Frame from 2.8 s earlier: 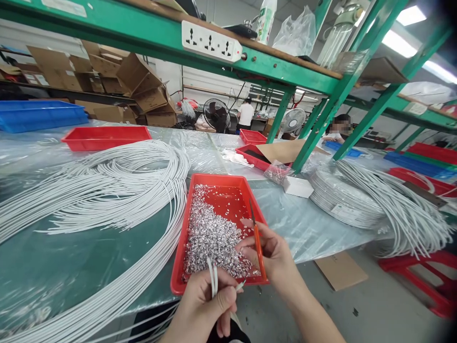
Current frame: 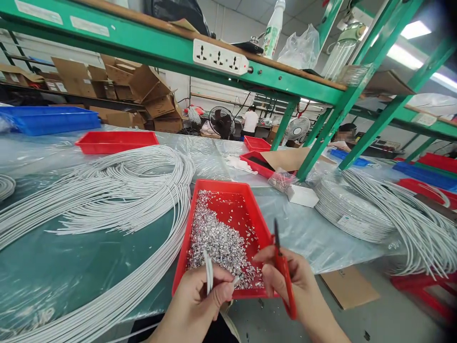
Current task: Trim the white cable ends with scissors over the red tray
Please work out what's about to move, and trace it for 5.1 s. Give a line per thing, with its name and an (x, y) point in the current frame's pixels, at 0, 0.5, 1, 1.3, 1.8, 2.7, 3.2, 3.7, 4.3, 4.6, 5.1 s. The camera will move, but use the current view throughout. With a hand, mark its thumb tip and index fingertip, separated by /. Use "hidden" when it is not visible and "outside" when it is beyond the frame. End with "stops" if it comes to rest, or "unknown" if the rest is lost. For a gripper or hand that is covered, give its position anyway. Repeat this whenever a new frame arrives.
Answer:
red-handled scissors: (283, 269) (266, 291) (269, 288) (267, 295) (286, 341) (285, 283) (272, 321) (279, 296) (266, 301) (267, 306) (254, 268)
white cable ends: (213, 280) (228, 295) (234, 311) (226, 290) (218, 304) (211, 280) (211, 283) (212, 270) (216, 284) (215, 293) (222, 289)
left hand: (233, 275)/(231, 286) (223, 289)/(237, 301) (215, 294)/(239, 301) (230, 283)/(231, 302) (203, 300)/(227, 309) (221, 274)/(223, 292) (222, 277)/(230, 294) (225, 264)/(232, 272) (234, 279)/(227, 285) (223, 283)/(228, 305) (234, 285)/(233, 307)
right hand: (260, 263)/(255, 263) (248, 306)/(249, 313) (249, 307)/(250, 314) (251, 318)/(246, 309) outside/(262, 320) (282, 285)/(273, 269) (279, 337)/(261, 284) outside/(264, 273) (274, 317)/(261, 306) (280, 325)/(268, 317) (243, 271)/(257, 303)

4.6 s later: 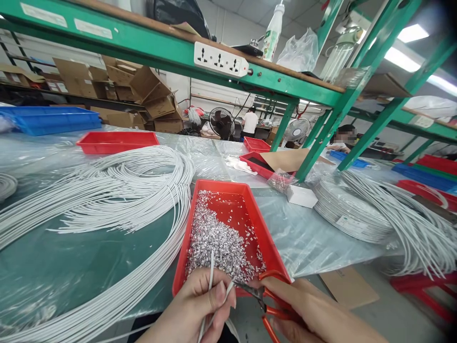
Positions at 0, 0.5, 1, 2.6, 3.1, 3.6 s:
red-handled scissors: (267, 303) (254, 266) (255, 260) (259, 271) (262, 271) (265, 271)
white cable ends: (216, 290) (223, 286) (220, 279) (219, 271) (227, 280) (237, 291)
left hand: (224, 280)/(229, 301) (234, 282)/(233, 304) (229, 276)/(228, 287) (232, 269)/(227, 281) unknown
right hand: (279, 322)/(268, 314) (243, 269)/(257, 300) (241, 260)/(249, 286) (227, 277)/(233, 273) unknown

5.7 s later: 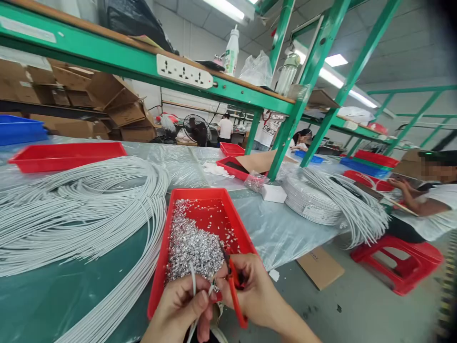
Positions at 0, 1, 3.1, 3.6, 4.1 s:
red-handled scissors: (232, 282) (228, 300) (228, 264) (222, 286) (240, 256)
white cable ends: (200, 293) (193, 293) (206, 280) (209, 296) (213, 315)
left hand: (214, 288)/(210, 304) (200, 286)/(198, 298) (210, 277)/(205, 291) unknown
right hand: (214, 295)/(231, 290) (231, 320)/(222, 287) (211, 270)/(210, 277) (220, 298)/(227, 296) (222, 278)/(225, 283)

